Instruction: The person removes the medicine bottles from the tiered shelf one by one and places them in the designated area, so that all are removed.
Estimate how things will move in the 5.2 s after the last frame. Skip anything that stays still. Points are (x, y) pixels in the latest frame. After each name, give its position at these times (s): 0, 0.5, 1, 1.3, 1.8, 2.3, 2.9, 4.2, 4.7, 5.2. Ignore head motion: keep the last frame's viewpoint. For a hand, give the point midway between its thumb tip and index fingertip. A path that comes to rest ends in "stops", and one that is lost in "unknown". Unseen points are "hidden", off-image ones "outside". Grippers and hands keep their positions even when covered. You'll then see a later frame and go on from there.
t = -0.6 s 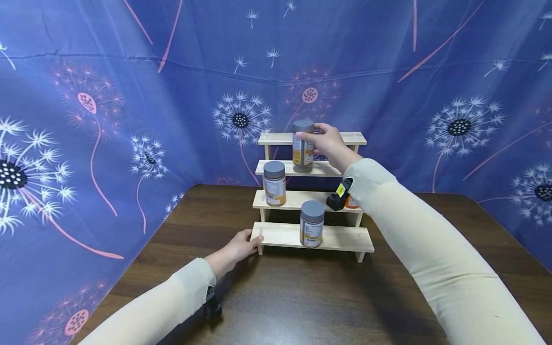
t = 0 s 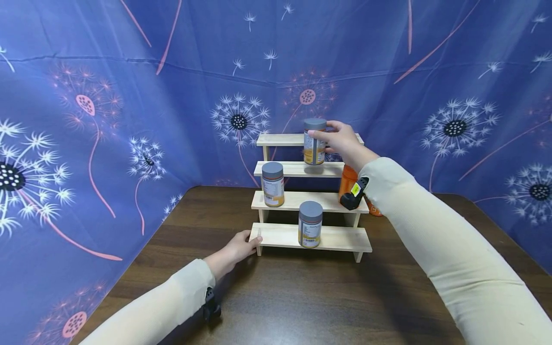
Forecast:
grey medicine bottle with yellow label: (314, 142) (323, 144) (330, 144) (337, 142) (348, 142) (357, 145) (375, 148) (420, 165) (431, 175) (428, 190)
right hand: (322, 124) (330, 126) (339, 126) (346, 124) (360, 125) (370, 129) (391, 131) (440, 151) (452, 163) (447, 180)

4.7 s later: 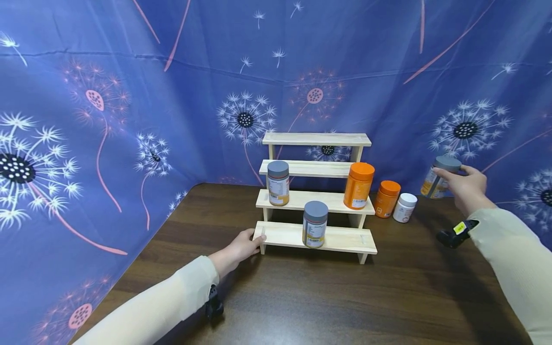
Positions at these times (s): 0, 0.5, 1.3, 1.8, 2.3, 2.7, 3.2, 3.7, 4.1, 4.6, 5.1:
grey medicine bottle with yellow label: (440, 177) (436, 192) (429, 205) stops
right hand: (461, 165) (456, 183) (447, 197) (447, 195) (450, 185) (449, 179) (439, 172) (418, 168) (398, 170) (377, 172) (365, 175)

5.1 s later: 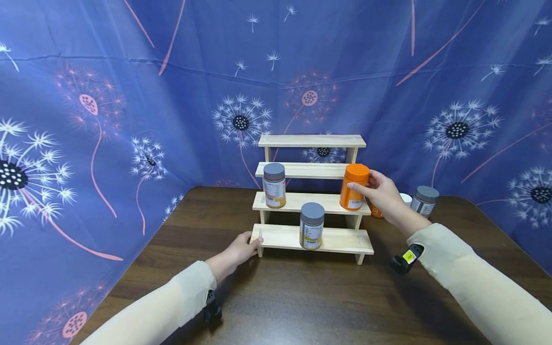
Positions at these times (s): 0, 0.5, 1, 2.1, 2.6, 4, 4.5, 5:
large orange medicine bottle: (354, 187) (354, 187) (356, 190) (361, 193) (376, 193) hidden hidden hidden
right hand: (361, 175) (360, 178) (361, 182) (368, 185) (385, 183) unknown

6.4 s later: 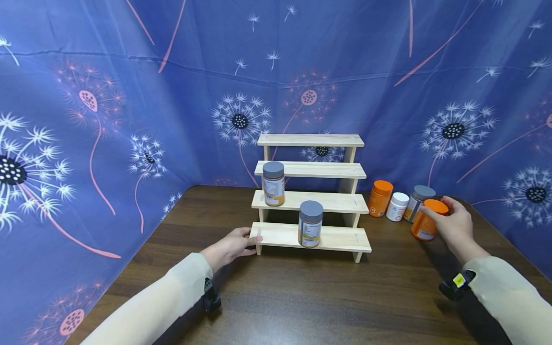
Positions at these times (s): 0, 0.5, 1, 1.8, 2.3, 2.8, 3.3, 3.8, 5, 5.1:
right hand: (446, 202) (442, 193) (427, 188) (396, 182) (377, 179) (360, 175) (346, 175) (328, 171) (288, 169) (287, 169)

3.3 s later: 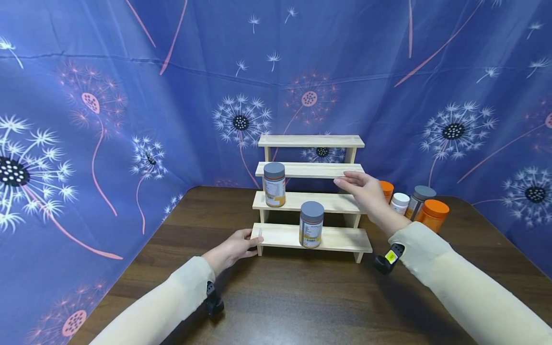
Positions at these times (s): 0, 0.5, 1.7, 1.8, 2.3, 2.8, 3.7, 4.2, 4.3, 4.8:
grey medicine bottle with white and orange label: (274, 185) (274, 185) (274, 185) (274, 185) (274, 185) (275, 185) (282, 184) (289, 184) (290, 184) (302, 182)
right hand: (347, 175) (328, 171) (289, 170) (288, 170) (278, 174) (279, 176) (285, 172) (292, 172) (294, 172) (306, 170)

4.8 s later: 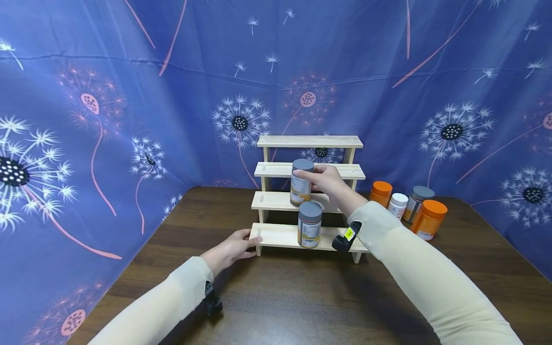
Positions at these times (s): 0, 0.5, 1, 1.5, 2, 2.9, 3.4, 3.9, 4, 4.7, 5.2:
grey medicine bottle with white and orange label: (301, 182) (314, 181) (324, 184) (333, 186) (342, 188) (356, 188) (368, 187) (381, 190) (383, 190) (392, 207) (400, 216)
right hand: (305, 170) (317, 171) (328, 171) (338, 174) (348, 176) (362, 177) (375, 176) (391, 178) (393, 180) (404, 197) (415, 205)

